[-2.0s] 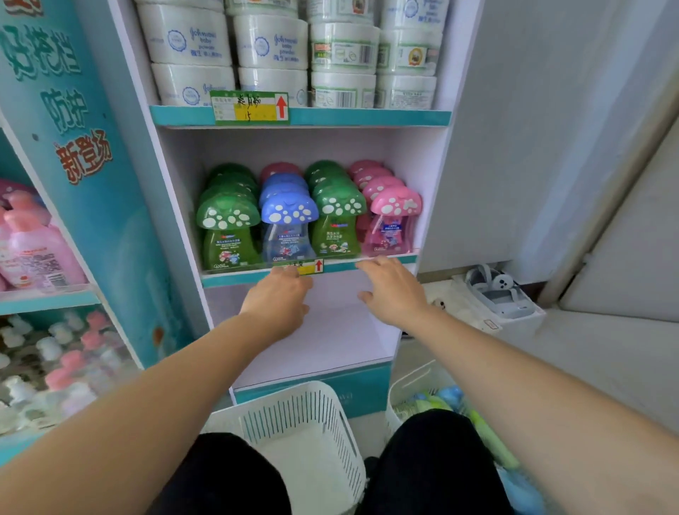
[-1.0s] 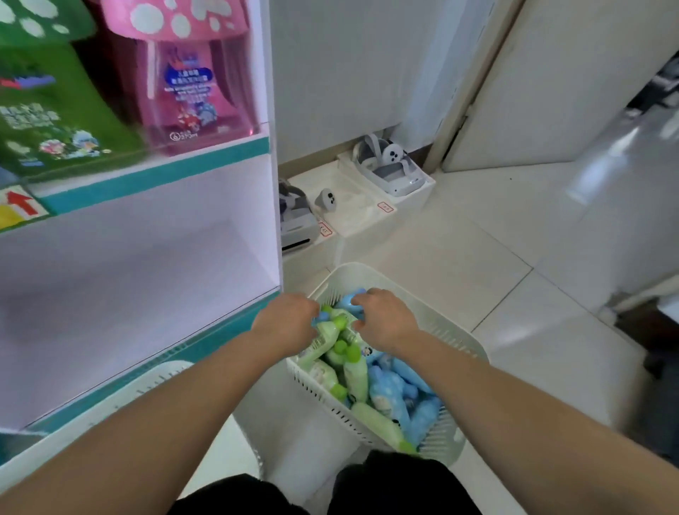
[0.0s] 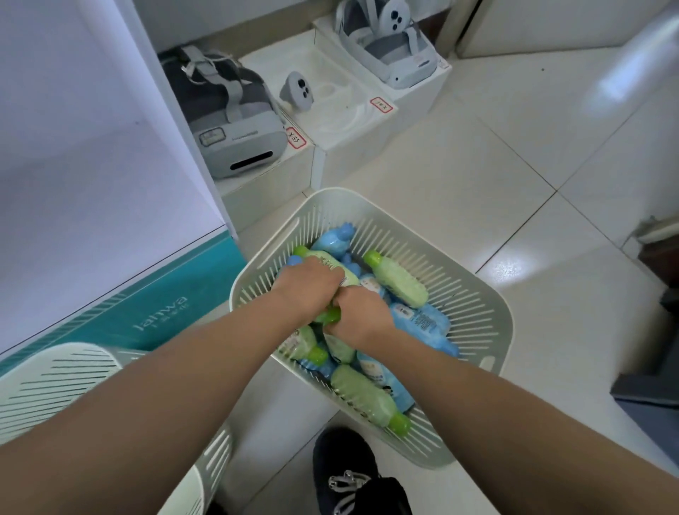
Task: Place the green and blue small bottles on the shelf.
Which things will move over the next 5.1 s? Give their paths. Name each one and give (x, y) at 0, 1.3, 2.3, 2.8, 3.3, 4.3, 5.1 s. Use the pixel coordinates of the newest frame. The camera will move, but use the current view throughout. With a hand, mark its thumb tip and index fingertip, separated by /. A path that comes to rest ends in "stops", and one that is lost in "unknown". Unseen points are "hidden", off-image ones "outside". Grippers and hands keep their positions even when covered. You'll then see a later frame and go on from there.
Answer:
small green bottle: (316, 313) outside (96, 116) (95, 112) (95, 107) (86, 98) (86, 98)
small green bottle: (338, 340) (67, 265) (113, 212) (125, 220) (121, 216) (118, 146) (128, 136)
left hand: (325, 285)/(332, 274) outside (47, 75)/(81, 62) unknown
right hand: (325, 322)/(331, 303) (70, 220)/(55, 189) (123, 192)/(94, 166) (131, 203)/(102, 178) (118, 189)/(86, 156) (95, 85)/(95, 82) (196, 240)/(207, 247)

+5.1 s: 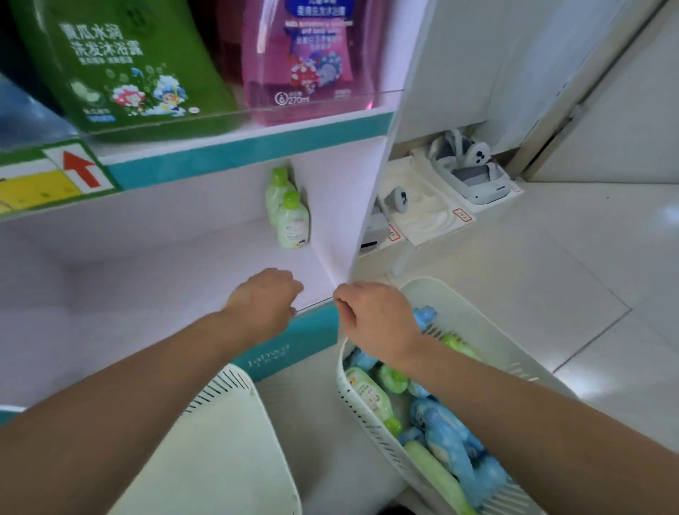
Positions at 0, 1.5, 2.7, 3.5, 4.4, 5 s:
small green bottle: (371, 398) hidden (343, 340) (235, 279) (231, 215) (240, 215)
small green bottle: hidden (416, 387) (407, 340) (292, 314) (269, 267) (269, 270)
left hand: (297, 304)/(298, 287) (373, 364)/(381, 364) (345, 311)/(337, 291) (237, 254)/(221, 233) (232, 192)/(221, 175) (242, 192)/(233, 174)
right hand: (343, 302)/(345, 308) (392, 351)/(399, 344) (407, 326)/(426, 314) (282, 292)/(302, 283) (255, 246)/(274, 243) (258, 250)/(275, 248)

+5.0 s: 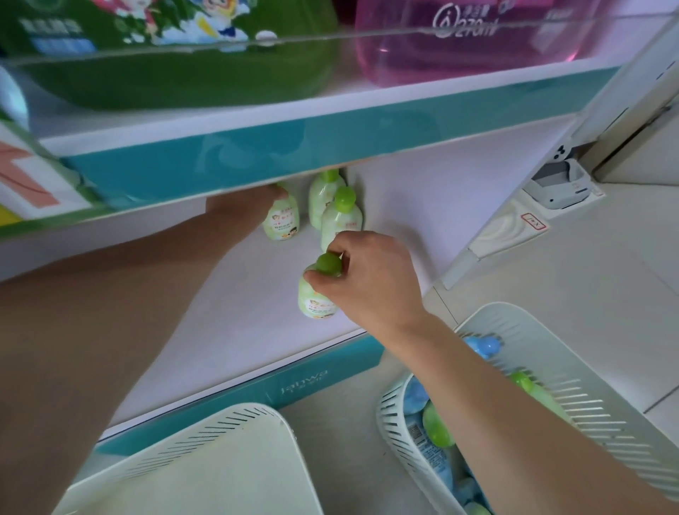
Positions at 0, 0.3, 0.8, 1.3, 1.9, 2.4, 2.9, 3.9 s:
small green bottle: (280, 216) (284, 213) (282, 211) (277, 201) stops
small green bottle: (317, 290) (317, 296) (311, 301) (300, 271) (291, 241) (294, 233) stops
left hand: (284, 187)/(274, 164) (286, 186)/(274, 162) (274, 186)/(266, 162) (253, 248)/(248, 216) (242, 288)/(242, 270) (289, 298)/(287, 280) (459, 392)/(457, 378) (421, 410)/(426, 391)
right hand: (308, 267)/(329, 264) (307, 273)/(327, 267) (303, 279)/(321, 273) (286, 250)/(305, 242) (275, 216)/(296, 203) (329, 287)/(331, 274) (508, 413)/(501, 401) (503, 456)/(495, 413)

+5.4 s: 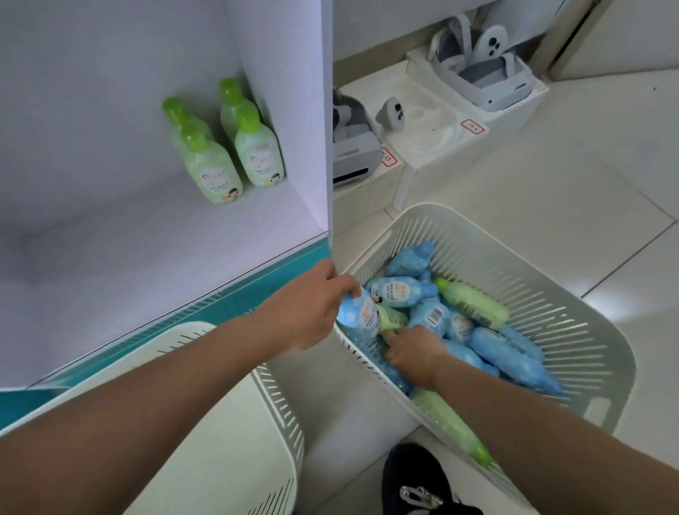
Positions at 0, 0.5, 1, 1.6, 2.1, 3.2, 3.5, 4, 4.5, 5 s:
small blue bottle: (358, 314) (345, 293) (229, 282) (95, 267) (41, 235) (41, 219) (23, 212) (13, 221) stops
small blue bottle: (393, 366) (416, 308) (345, 273) (158, 268) (113, 260) (129, 259) (112, 244) (74, 213) (68, 204) (61, 195)
left hand: (342, 293)/(359, 284) (340, 276)/(346, 271) (186, 252)/(182, 222) (32, 247)/(32, 222) outside outside (3, 248)/outside (49, 286)/(25, 261) (57, 294)/(36, 269) (58, 295)/(45, 265)
right hand: (402, 355)/(391, 347) (440, 292)/(427, 286) (368, 241)/(348, 216) (144, 238)/(124, 216) (96, 233)/(79, 217) (112, 232)/(92, 219) (92, 215)/(65, 202) (45, 183)/(41, 177) (37, 163)/(42, 161) (76, 203)/(47, 171)

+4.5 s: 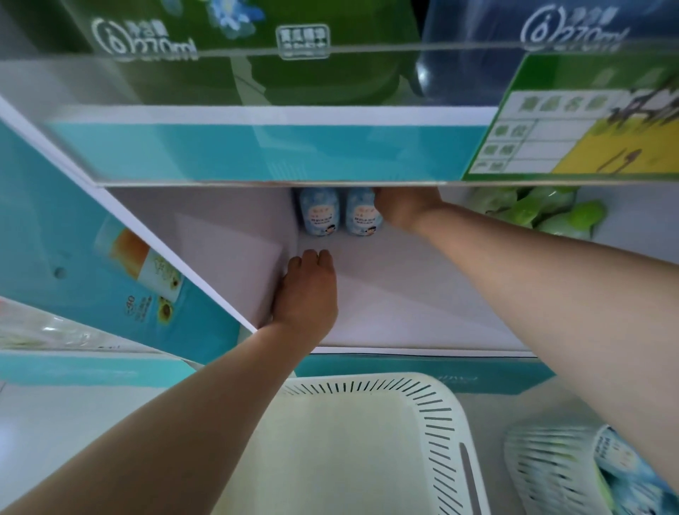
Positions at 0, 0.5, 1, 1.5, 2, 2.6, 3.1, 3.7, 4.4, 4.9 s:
small green bottle: (594, 481) (594, 481) (594, 481) (594, 481) (608, 488) outside outside (600, 354) (597, 287) (603, 284)
small blue bottle: hidden hidden outside outside outside outside outside (678, 432) (643, 389) (640, 389)
left hand: (326, 283)/(323, 255) (334, 287)/(335, 257) (456, 331)/(459, 300) (657, 469)/(659, 449) (578, 468)/(584, 441) outside outside/(667, 384) (610, 306)/(566, 294) (619, 254)/(575, 244) (629, 249)/(580, 238)
right hand: (380, 178)/(374, 174) (406, 228)/(396, 192) (588, 354)/(571, 320) outside outside outside outside outside (661, 372)/(642, 353) (653, 371)/(635, 352)

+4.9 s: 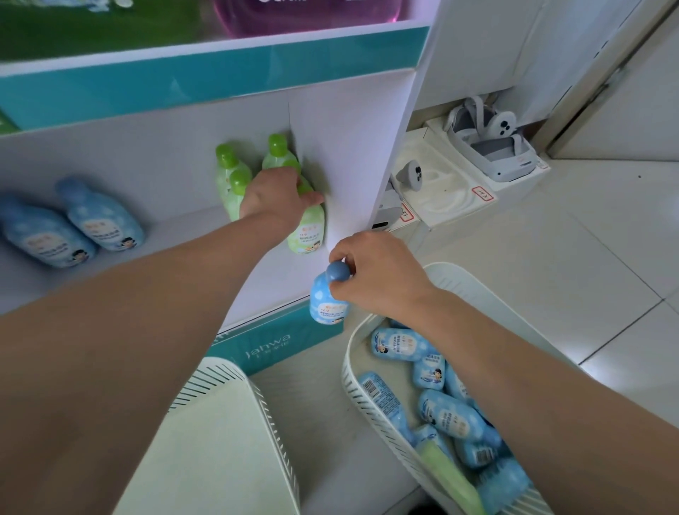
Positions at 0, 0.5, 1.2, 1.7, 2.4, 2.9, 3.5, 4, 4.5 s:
small blue bottle: (329, 295) (319, 297) (188, 283) (136, 223) (153, 212) (149, 209) (154, 203) (154, 203) hidden
left hand: (322, 190)/(296, 191) (293, 222)/(282, 199) (153, 310)/(149, 296) (118, 304)/(114, 296) (113, 309)/(112, 298) (120, 309)/(119, 298) (254, 294)/(251, 275) (410, 377)/(403, 361) (427, 460)/(447, 448)
right hand: (337, 278)/(330, 268) (326, 279)/(319, 270) (181, 262)/(179, 252) (129, 192)/(132, 201) (131, 169)/(147, 166) (142, 187)/(146, 172) (282, 290)/(271, 272) (461, 404)/(456, 393) (486, 430)/(482, 426)

